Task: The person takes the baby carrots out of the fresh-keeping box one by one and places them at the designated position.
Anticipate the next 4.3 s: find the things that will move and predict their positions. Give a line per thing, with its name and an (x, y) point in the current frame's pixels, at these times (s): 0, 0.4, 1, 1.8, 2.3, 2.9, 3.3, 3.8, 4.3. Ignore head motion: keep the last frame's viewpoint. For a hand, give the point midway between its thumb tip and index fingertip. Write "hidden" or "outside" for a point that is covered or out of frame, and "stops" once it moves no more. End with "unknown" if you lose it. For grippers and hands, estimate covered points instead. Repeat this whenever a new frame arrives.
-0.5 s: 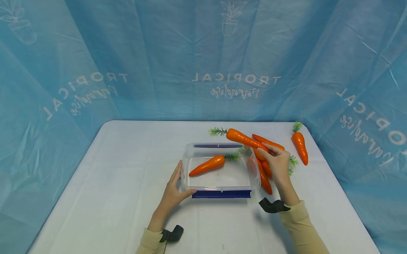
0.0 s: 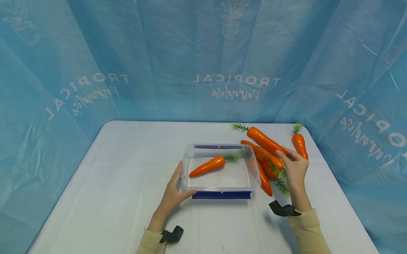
orange carrot with green top: (263, 140) (272, 143) (287, 148) (296, 155) (295, 157) (294, 159) stops
right hand: (274, 148) (284, 151) (295, 158) (302, 164) (300, 167) (298, 169) (299, 168) (294, 163) (279, 153)

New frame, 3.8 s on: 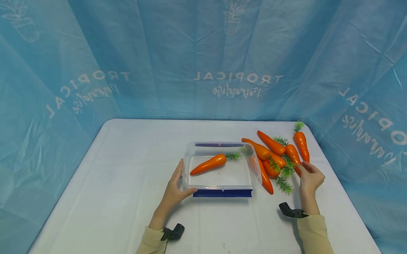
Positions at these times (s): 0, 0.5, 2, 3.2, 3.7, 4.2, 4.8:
right hand: (296, 161) (280, 151) (223, 147) (216, 159) (216, 164) (218, 167) (216, 164)

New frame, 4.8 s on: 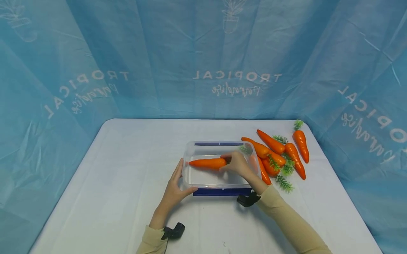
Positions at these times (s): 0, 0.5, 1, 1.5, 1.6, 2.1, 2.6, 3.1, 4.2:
orange carrot with green top: (210, 164) (213, 159) (227, 146) (240, 141) (242, 141) (254, 139) (265, 140) (273, 143) (276, 149)
right hand: (215, 163) (219, 160) (232, 150) (245, 147) (247, 146) (258, 145) (269, 147) (276, 151) (281, 158)

